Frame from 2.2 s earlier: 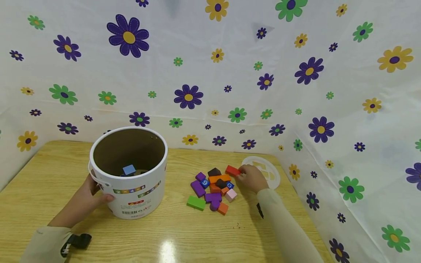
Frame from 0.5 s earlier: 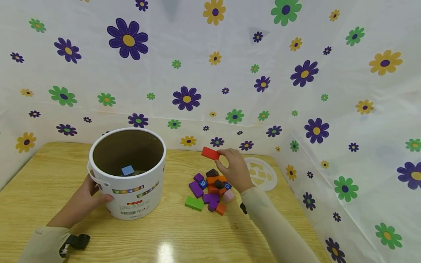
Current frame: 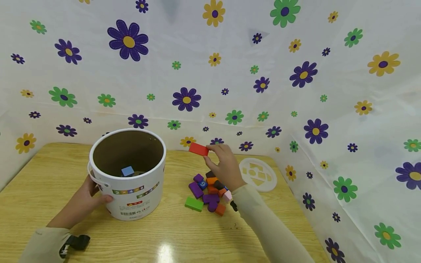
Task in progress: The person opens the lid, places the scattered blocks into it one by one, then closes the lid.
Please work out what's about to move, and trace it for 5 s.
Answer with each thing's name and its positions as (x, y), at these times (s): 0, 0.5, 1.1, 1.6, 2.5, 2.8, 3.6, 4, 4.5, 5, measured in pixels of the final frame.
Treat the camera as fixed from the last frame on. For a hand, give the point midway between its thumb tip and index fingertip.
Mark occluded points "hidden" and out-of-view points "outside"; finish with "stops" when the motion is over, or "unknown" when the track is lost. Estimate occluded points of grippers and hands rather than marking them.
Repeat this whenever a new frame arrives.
red rectangular block: (198, 149) (189, 146) (169, 146) (152, 157) hidden hidden hidden hidden hidden hidden
right hand: (207, 151) (198, 148) (180, 147) (164, 153) (220, 172) (231, 186) stops

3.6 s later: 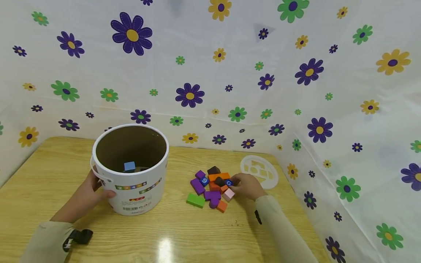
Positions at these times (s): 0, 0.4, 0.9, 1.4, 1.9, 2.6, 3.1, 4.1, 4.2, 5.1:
blue cube with letter G: (229, 183) (230, 185) (230, 184) (230, 184) (230, 183) (225, 156) (197, 143) (154, 145) (151, 147) (139, 169)
right hand: (230, 184) (232, 185) (231, 185) (231, 185) (231, 184) (227, 156) (201, 144) (161, 147) (159, 148) (216, 161)

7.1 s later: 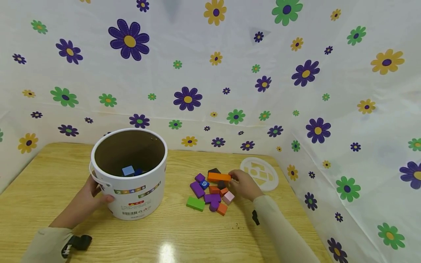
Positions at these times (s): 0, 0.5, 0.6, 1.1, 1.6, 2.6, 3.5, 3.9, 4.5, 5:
long orange block: (219, 177) (221, 167) (221, 163) (216, 154) (204, 149) (168, 143) (140, 151) hidden hidden hidden
right hand: (229, 177) (231, 168) (231, 165) (229, 157) (221, 152) (189, 145) (161, 150) (179, 158) (227, 181) (230, 193)

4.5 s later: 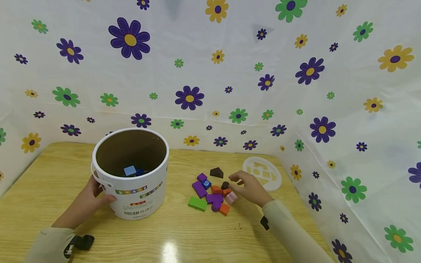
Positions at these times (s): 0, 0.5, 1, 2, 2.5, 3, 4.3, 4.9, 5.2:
pink cube: (231, 197) (231, 196) (232, 191) (231, 190) (232, 190) (232, 190) (214, 148) (171, 141) (161, 146)
right hand: (229, 181) (232, 193) (232, 189) (232, 190) (231, 190) (231, 191) (215, 149) (178, 142) (168, 147)

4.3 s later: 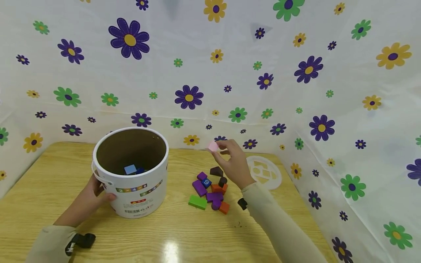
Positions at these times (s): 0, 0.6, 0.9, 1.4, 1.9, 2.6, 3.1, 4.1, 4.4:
pink cube: (213, 147) (171, 140) (160, 145) hidden hidden hidden hidden hidden hidden
dark brown cylinder block: (222, 181) (222, 181) (222, 181) (222, 181) (222, 181) (222, 181) (222, 181) (224, 171) (225, 165)
right hand: (215, 148) (177, 141) (167, 145) (178, 152) (222, 170) (224, 176) (222, 178) (226, 171) (228, 166)

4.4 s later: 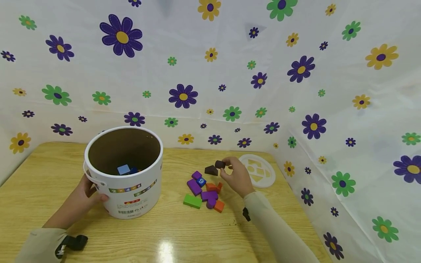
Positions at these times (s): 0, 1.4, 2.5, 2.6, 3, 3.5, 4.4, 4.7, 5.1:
dark brown cylinder block: (220, 164) (197, 146) (155, 148) (155, 148) (150, 160) hidden hidden hidden hidden
right hand: (222, 165) (201, 146) (162, 150) (162, 150) (161, 151) (197, 162) (220, 185) stops

